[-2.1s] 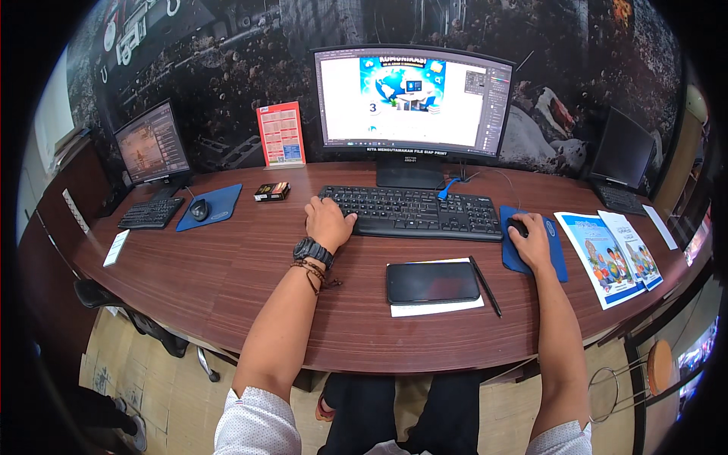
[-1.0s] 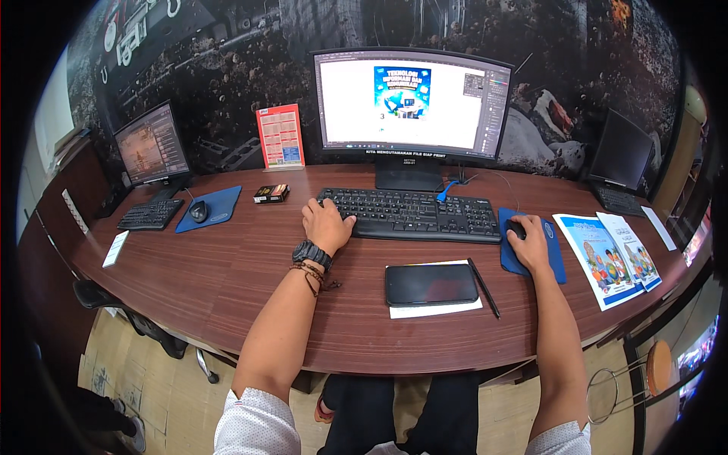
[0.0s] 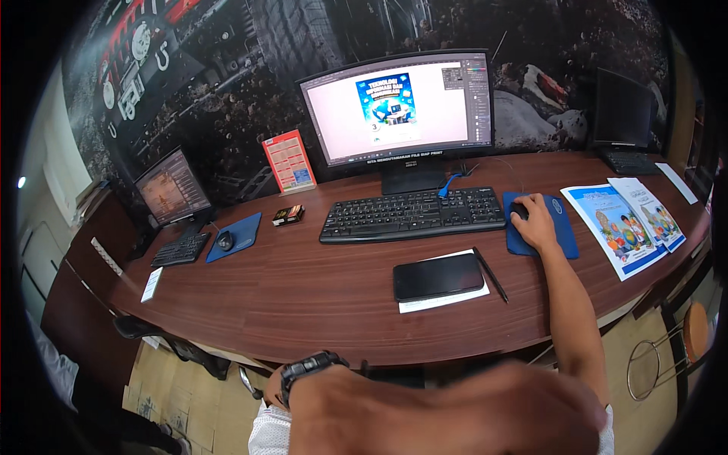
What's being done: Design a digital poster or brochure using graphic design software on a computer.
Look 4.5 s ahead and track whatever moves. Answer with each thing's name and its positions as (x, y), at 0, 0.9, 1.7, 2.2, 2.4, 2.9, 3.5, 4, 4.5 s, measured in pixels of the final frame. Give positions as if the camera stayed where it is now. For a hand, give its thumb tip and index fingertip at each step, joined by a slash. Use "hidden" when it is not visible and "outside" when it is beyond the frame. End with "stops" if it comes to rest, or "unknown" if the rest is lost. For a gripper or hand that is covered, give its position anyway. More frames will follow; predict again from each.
left hand: outside/(405, 437) outside outside (395, 212)/(433, 171) (347, 185)/(333, 173) (359, 224)/(328, 213) (360, 235)/(326, 218) (364, 233)/(329, 217) (367, 233)/(332, 218)
right hand: (514, 216)/(518, 201) (505, 216)/(508, 201) (505, 216)/(508, 202) (510, 216)/(518, 198) (497, 214)/(511, 188) (509, 208)/(518, 190) (505, 215)/(509, 198) (509, 212)/(515, 190) (511, 211)/(515, 192)

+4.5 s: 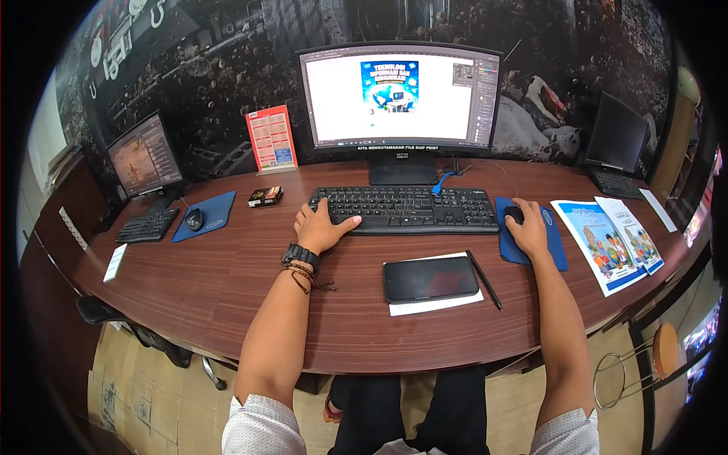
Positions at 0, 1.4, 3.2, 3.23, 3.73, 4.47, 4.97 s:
left hand: (361, 222)/(323, 201) (599, 444)/(590, 432) outside/(611, 422) outside/(606, 423) (606, 453)/(588, 423) stops

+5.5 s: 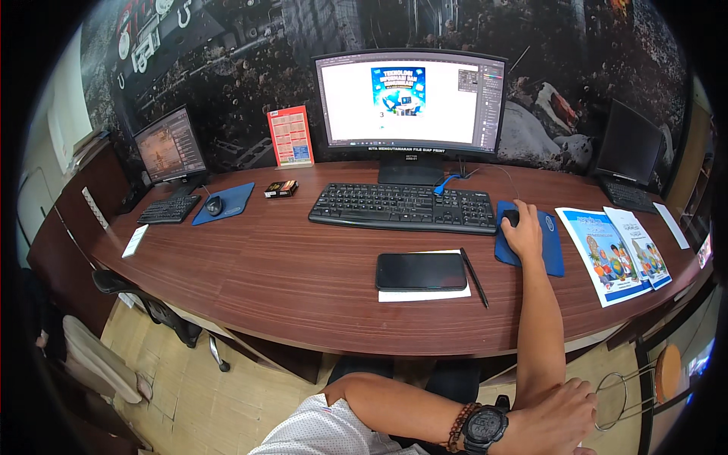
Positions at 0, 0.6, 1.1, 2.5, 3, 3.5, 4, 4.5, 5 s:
left hand: outside/(573, 426) outside/(571, 435) outside/(570, 432) (583, 450)/(568, 427) outside/(574, 430) outside/(574, 427) (577, 370)/(571, 344) (362, 196)/(337, 182) (361, 213)/(344, 194)

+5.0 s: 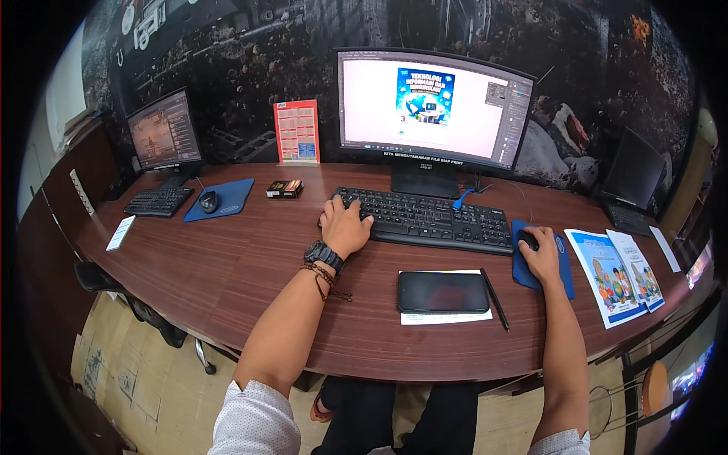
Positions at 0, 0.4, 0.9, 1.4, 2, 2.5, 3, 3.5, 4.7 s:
left hand: (374, 222)/(355, 200) (369, 221)/(351, 197) (369, 222)/(352, 200) (370, 220)/(354, 199) (398, 232)/(384, 212) (381, 222)/(350, 194) (384, 224)/(351, 196) unknown

